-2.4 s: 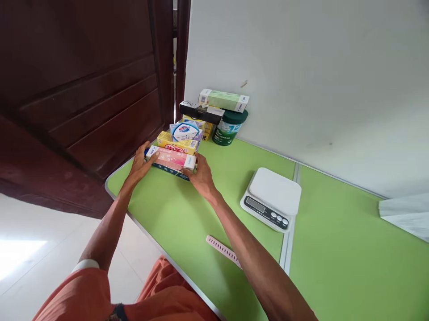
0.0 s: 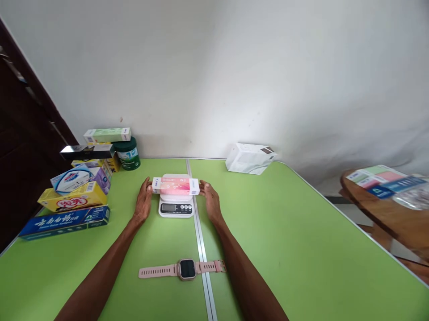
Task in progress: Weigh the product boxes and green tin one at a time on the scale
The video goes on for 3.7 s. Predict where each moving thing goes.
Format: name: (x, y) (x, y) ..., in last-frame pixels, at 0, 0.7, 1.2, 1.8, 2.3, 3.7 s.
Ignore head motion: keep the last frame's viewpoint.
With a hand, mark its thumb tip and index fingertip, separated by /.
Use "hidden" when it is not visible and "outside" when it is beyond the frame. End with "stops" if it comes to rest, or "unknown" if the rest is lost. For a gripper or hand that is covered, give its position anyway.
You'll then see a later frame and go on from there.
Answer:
pink and white toothpaste box: (176, 185) (176, 184) (176, 183) (224, 176) (255, 176) (239, 179)
left hand: (151, 185)/(150, 177) (159, 187)/(152, 177) (163, 189)/(154, 178) (206, 180)/(199, 167) (238, 179)/(233, 173) (197, 227)/(195, 228)
right hand: (207, 183)/(197, 181) (198, 186)/(195, 181) (198, 185)/(195, 181) (251, 177)/(239, 175) unknown

